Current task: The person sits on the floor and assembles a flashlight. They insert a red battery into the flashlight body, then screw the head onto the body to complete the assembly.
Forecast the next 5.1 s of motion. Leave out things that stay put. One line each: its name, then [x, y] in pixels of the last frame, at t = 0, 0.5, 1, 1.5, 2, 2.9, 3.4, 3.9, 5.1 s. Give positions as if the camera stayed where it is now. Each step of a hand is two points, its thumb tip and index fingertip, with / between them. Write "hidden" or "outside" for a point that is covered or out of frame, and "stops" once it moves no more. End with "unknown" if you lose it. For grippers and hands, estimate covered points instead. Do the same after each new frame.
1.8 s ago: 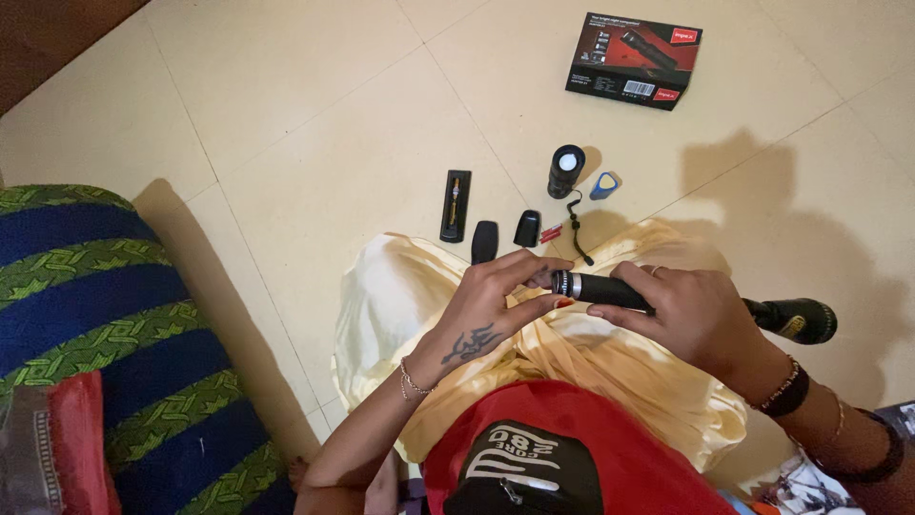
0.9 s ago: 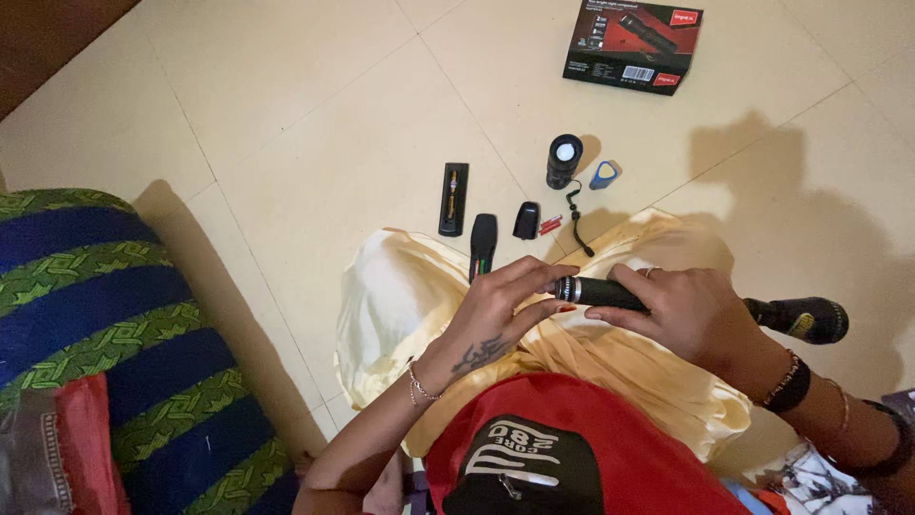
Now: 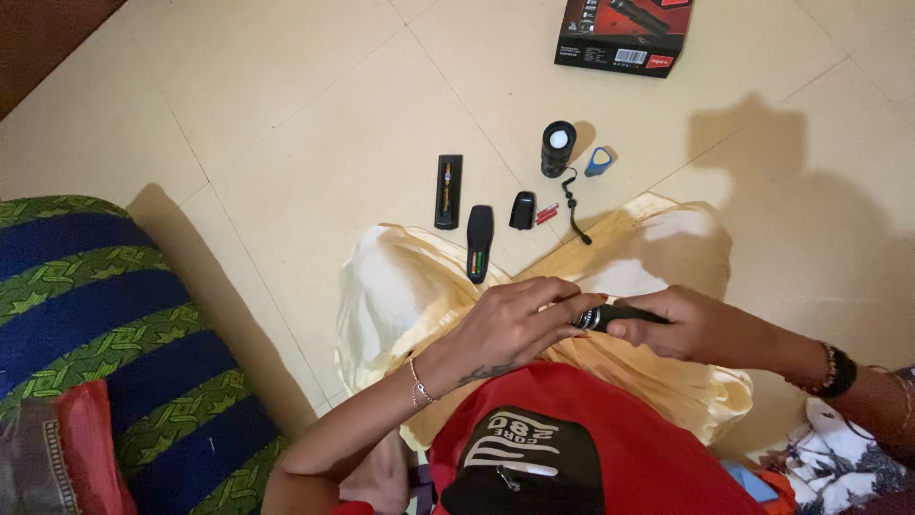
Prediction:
long black flashlight: [669, 329] [685, 388] [674, 370] [663, 350] [636, 313] [610, 316] [618, 282] [611, 301] [593, 282]
left hand: [582, 333]/[599, 297] [575, 352]/[611, 335] [581, 321]/[625, 284] [612, 266]/[641, 242] [583, 223]/[627, 210] [580, 239]/[620, 254] [563, 202]/[598, 179] [576, 221]/[606, 204] [551, 207]/[590, 179]
right hand: [612, 329]/[613, 339] [632, 338]/[645, 394] [629, 302]/[636, 359] [637, 276]/[619, 328] [636, 223]/[614, 297] [627, 236]/[619, 313] [601, 217]/[581, 253] [622, 218]/[597, 286] [585, 223]/[565, 270]

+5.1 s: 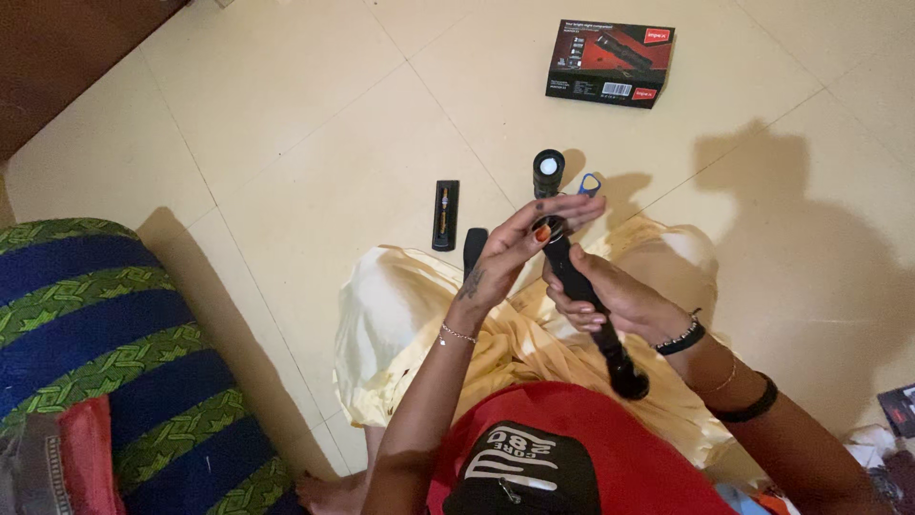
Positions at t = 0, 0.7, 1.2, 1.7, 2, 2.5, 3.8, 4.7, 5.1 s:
long black flashlight: [586, 300] [594, 281] [595, 295] [558, 260] [582, 274] [593, 282] [596, 291] [609, 288] [612, 288]
left hand: [543, 229]/[580, 203] [547, 232]/[557, 211] [537, 224]/[551, 227] [458, 238]/[474, 254] [476, 240]/[493, 255] [475, 243]/[498, 236] [494, 241]/[518, 229] [497, 258]/[519, 254] [495, 256]/[519, 250]
right hand: [579, 245]/[561, 290] [548, 272]/[548, 275] [577, 251]/[559, 287] [641, 299]/[647, 248] [661, 306]/[669, 264] [702, 282]/[694, 304] [707, 306]/[702, 356] [680, 329]/[698, 274] [686, 316]/[701, 277]

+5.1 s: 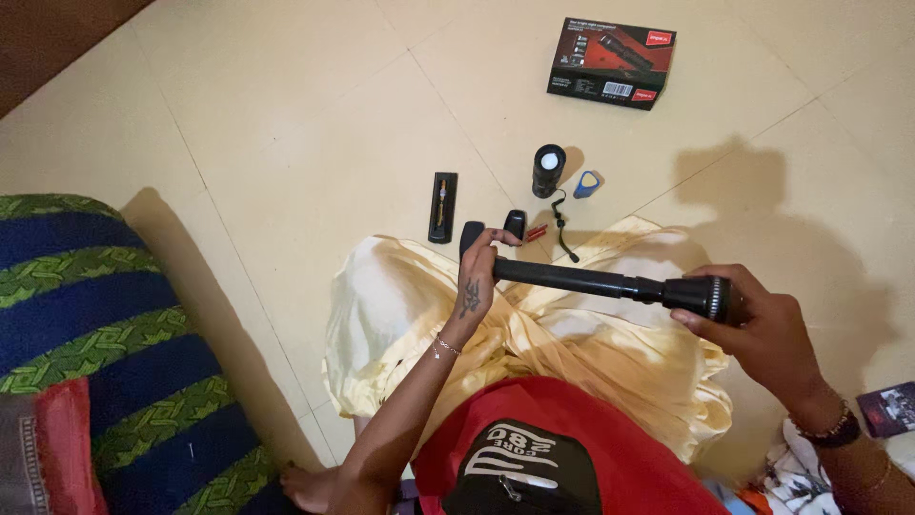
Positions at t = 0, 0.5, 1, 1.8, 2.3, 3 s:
long black flashlight: [606, 285] [580, 300] [572, 255] [552, 273] [485, 202] [485, 118]
left hand: [491, 249]/[515, 243] [491, 263]/[512, 244] [472, 239]/[496, 239] [469, 233]/[478, 213] [477, 189]/[471, 171] [494, 115]/[484, 105]
right hand: [679, 315]/[694, 277] [669, 303]/[661, 343] [640, 273]/[653, 227] [631, 276]/[628, 312] [565, 245]/[543, 259] [605, 280]/[613, 262]

